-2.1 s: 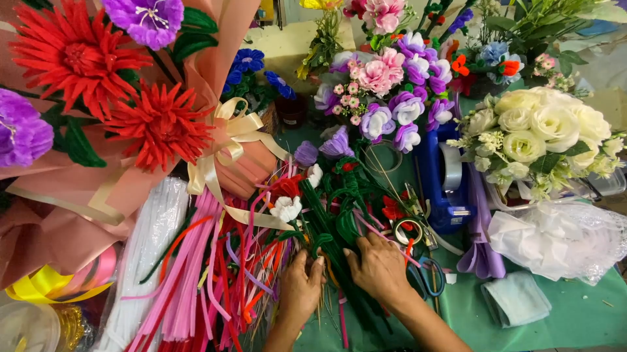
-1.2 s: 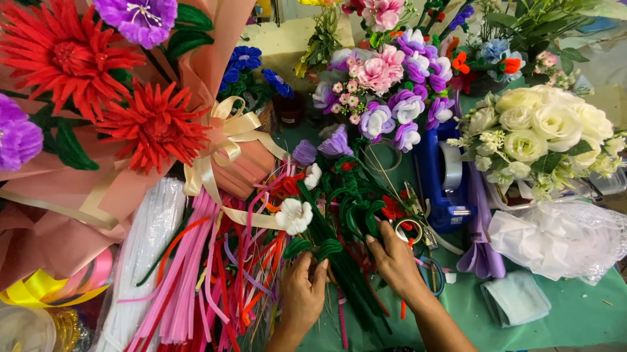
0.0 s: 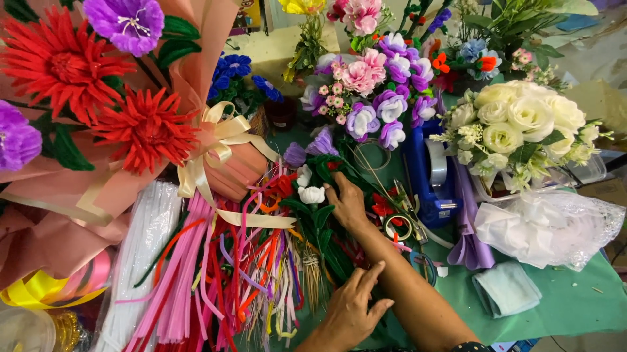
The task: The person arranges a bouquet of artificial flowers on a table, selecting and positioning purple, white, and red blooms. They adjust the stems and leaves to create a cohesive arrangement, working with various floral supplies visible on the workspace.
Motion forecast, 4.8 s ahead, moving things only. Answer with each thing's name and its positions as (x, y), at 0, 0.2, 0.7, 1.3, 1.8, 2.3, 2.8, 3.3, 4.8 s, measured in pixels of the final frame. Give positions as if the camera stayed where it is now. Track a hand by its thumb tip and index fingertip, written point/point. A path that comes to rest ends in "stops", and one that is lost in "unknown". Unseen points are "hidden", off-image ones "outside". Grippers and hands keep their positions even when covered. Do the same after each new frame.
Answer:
white pipe-cleaner flower with green leaves: (312, 196) (312, 196) (312, 196) (312, 196) (312, 196) (312, 196) (312, 196) (312, 196) (298, 198)
left hand: (390, 300)/(382, 260) (395, 308)/(393, 283) (337, 284)/(355, 257) (222, 250)/(272, 233) (305, 239)/(337, 274) (299, 253)/(344, 272) (279, 251)/(327, 247) (251, 260)/(300, 232) (319, 253)/(312, 248)
right hand: (326, 185)/(330, 183) (327, 188)/(331, 183) (327, 191)/(330, 184) (327, 192)/(332, 183) (328, 192)/(332, 188) (327, 192)/(332, 188) (327, 192)/(332, 187) (328, 191)/(331, 186) (347, 215)/(351, 196)

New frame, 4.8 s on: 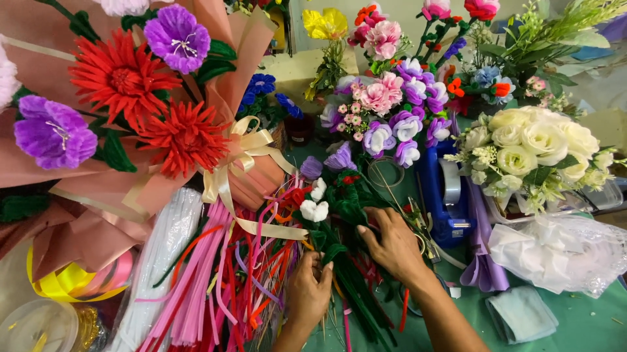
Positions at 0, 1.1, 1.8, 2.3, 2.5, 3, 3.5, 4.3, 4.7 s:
white pipe-cleaner flower with green leaves: (313, 210) (307, 202) (335, 211) (311, 242) (304, 226) (279, 218) (279, 218) (280, 223) (281, 226)
green pipe-cleaner leaf sprig: (355, 207) (357, 213) (357, 216) (357, 216) (357, 216) (354, 205) (361, 219) (366, 210) (350, 212)
left hand: (331, 265)/(325, 260) (325, 259)/(317, 243) (337, 270)/(337, 251) (338, 275)/(339, 265) (332, 269)/(335, 264) (320, 267)/(319, 263) (321, 266)/(324, 266) (324, 273)/(324, 266) (325, 275)/(325, 269)
right hand: (361, 228)/(366, 210) (376, 240)/(376, 258) (353, 252)/(363, 269) (350, 260)/(362, 278) (361, 243)/(353, 258) (363, 230)/(370, 226) (376, 241)/(387, 240) (373, 233)/(375, 233) (357, 234)/(362, 222)

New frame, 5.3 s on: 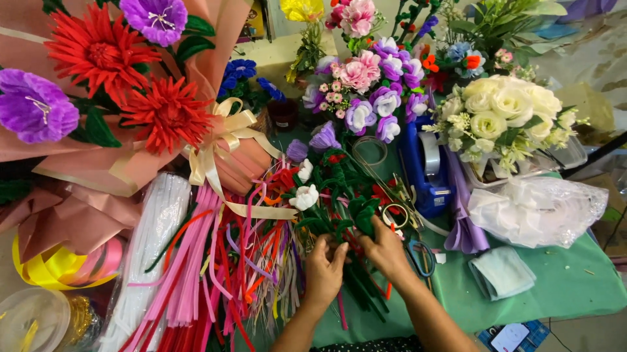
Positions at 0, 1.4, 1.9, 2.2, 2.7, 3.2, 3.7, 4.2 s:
white pipe-cleaner flower with green leaves: (304, 198) (319, 187) stops
green pipe-cleaner leaf sprig: (361, 213) (359, 210) (348, 219) (343, 215) hidden hidden hidden hidden
left hand: (346, 245)/(343, 240) (340, 257)/(333, 237) (331, 240)/(315, 219) (341, 239)/(341, 217) (358, 221)/(347, 204) (361, 195)/(359, 191) (342, 207)/(334, 190) (337, 196)/(322, 176)
right hand: (356, 232)/(361, 230) (361, 223)/(369, 219) (347, 236)/(361, 207) (342, 243)/(350, 212) (377, 186)/(378, 171) (362, 188)/(377, 170) (356, 183)/(364, 184) (354, 175)/(362, 172)

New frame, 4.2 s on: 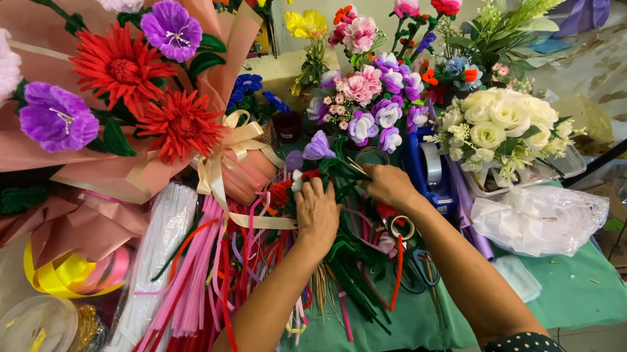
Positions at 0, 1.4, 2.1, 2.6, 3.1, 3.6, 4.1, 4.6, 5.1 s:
stem with two lavender blooms and long leaves: (297, 162) (300, 165) (274, 186) (264, 210) (262, 218) (268, 220) (264, 218) (267, 218) (274, 216)
single lavender flower stem: (318, 148) (332, 135) (335, 120) (340, 115) (369, 152) stops
small white flower stem: hidden hidden hidden (325, 140) (325, 140) (325, 140) (314, 134) (326, 114) (362, 178)
left hand: (341, 206)/(326, 186) (351, 178)/(347, 205) (327, 219)/(336, 221) (314, 241)/(325, 249) (315, 253)/(323, 257) (313, 253)/(315, 260) (309, 250)/(313, 254) (311, 252)/(312, 262) (316, 252)/(317, 261)
right hand: (358, 185)/(366, 182) (372, 182)/(369, 193) (375, 171)/(371, 180) (370, 166)/(361, 169) (384, 194)/(391, 185) (350, 176)/(343, 176) (345, 177)/(334, 172) (361, 167)/(354, 159) (364, 210)/(373, 207)

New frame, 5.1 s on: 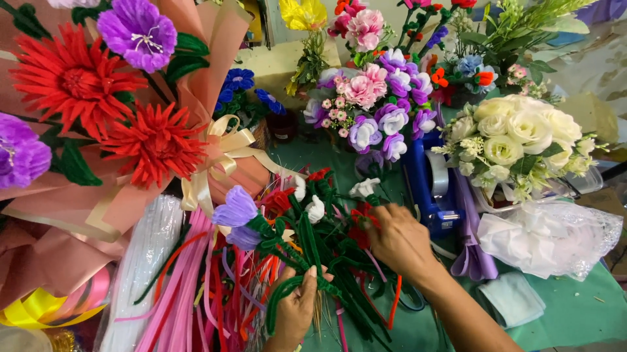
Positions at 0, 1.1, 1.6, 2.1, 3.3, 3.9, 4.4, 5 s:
stem with two lavender blooms and long leaves: (268, 236) (265, 228) (293, 212) (282, 206) (297, 211) (290, 207) (282, 206) (268, 219)
red pipe-cleaner flower: (362, 224) (371, 216) stops
left hand: (314, 271)/(315, 280) (316, 262)/(321, 268) (347, 269)/(351, 248) (335, 255)/(345, 253) (351, 261)/(359, 258) (338, 254)/(345, 256) (344, 252)/(358, 257) (337, 248)/(346, 244)
right hand: (365, 223)/(374, 218) (396, 217)/(385, 209) (352, 271)/(356, 284) (363, 269)/(366, 285) (394, 249)/(390, 265) (393, 243)/(388, 259) (366, 255)/(363, 267) (348, 293)/(347, 305)

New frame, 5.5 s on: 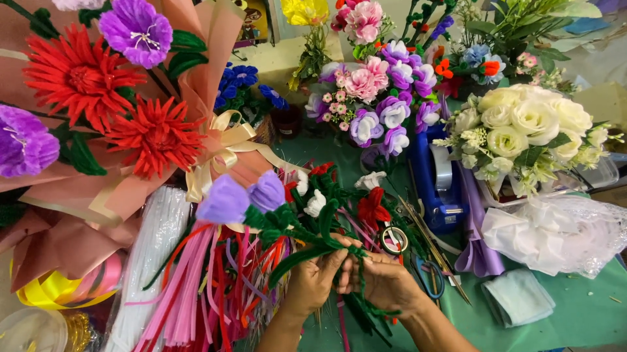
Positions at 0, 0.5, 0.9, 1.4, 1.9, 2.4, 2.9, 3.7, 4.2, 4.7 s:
stem with two lavender blooms and long leaves: (277, 223) (282, 231) (294, 209) (301, 265) (300, 211) (281, 205) (268, 255) (259, 242) (297, 194) (303, 182)
left hand: (342, 250)/(350, 246) (347, 260)/(357, 258) (344, 262)/(353, 255) (298, 268)/(299, 272) (328, 247)/(336, 242) (328, 241)/(325, 238) (327, 244)/(333, 243) (314, 249)/(321, 249) (316, 233)/(303, 222) (321, 241)/(313, 230)
right hand: (362, 261)/(347, 270) (359, 273)/(354, 278) (364, 267)/(363, 276) (352, 277)/(354, 289) (353, 266)/(350, 280) (351, 269)/(346, 282) (356, 275)/(351, 288) (370, 251)/(368, 261) (373, 257)/(369, 267) (379, 247)/(378, 259)

